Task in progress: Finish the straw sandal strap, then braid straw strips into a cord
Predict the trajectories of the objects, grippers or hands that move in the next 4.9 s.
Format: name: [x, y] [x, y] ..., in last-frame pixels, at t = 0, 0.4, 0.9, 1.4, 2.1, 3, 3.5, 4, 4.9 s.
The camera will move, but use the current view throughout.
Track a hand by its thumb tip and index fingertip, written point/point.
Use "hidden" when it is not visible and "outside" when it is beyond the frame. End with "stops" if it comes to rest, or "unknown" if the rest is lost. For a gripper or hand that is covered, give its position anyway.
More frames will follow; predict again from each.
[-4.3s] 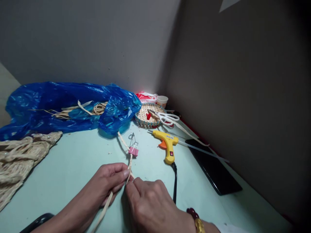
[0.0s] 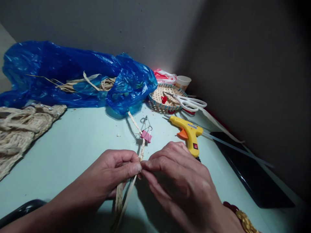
braided straw cord: [140, 159] [141, 158] [140, 159] [139, 161] [142, 158] [143, 157] [145, 158] [145, 159] [143, 169]
left hand: [148, 166]/[136, 177] [149, 171]/[136, 178] [150, 171]/[136, 179] [151, 167]/[135, 179] [150, 164]/[137, 179] [145, 172]/[135, 189] unknown
right hand: [148, 171]/[146, 175] [148, 170]/[146, 173] [149, 169]/[147, 174] [150, 167]/[147, 176] [150, 166]/[150, 172] [149, 167]/[145, 182] [151, 167]/[154, 188] [146, 172]/[145, 187] [145, 175]/[147, 183]

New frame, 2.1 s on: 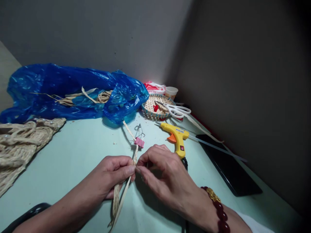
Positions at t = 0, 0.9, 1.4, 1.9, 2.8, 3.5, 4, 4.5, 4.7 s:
braided straw cord: [135, 161] [137, 161] [138, 161] [138, 162] [136, 171] [133, 169] [133, 169] [136, 171] [137, 170]
left hand: [142, 166]/[132, 179] [138, 174]/[130, 190] unknown
right hand: [141, 167]/[141, 172] [141, 169]/[139, 182] [143, 168]/[145, 185] [139, 173]/[138, 185] [138, 175]/[140, 182] [144, 213]/[129, 203] [134, 177]/[134, 189] [141, 174]/[157, 193] [141, 177]/[151, 199]

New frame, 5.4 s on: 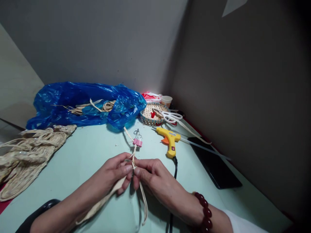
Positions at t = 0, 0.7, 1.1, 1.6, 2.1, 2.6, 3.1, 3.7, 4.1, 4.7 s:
braided straw cord: [133, 162] [134, 164] [134, 166] [133, 164] [136, 166] [134, 166] [133, 166] [132, 168] [130, 168] [133, 168]
left hand: [137, 165]/[135, 165] [137, 163]/[129, 176] [136, 165]/[131, 178] [140, 171]/[136, 179] [134, 190]/[134, 203] [137, 194]/[134, 201] [137, 168]/[136, 174] [136, 172]/[129, 182] [136, 172]/[131, 179] [134, 176]/[129, 192]
right hand: [135, 170]/[134, 189] [143, 171]/[142, 183] [138, 193]/[132, 197] [135, 170]/[130, 179] [141, 172]/[137, 183] [133, 170]/[130, 182] [139, 174]/[132, 185] [137, 196]/[134, 197] [134, 185]/[135, 187] [136, 171]/[142, 188]

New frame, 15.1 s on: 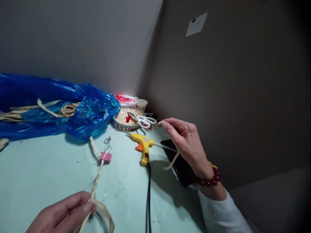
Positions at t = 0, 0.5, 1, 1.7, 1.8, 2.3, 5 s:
loose straw strip: [175, 158] [178, 153] [180, 150] stops
right hand: [160, 126]/[157, 133] [166, 126]/[163, 128] [89, 206]/[95, 216] [98, 202]/[99, 225] [98, 204]/[94, 228] [97, 202]/[84, 232] [97, 215]/[97, 213]

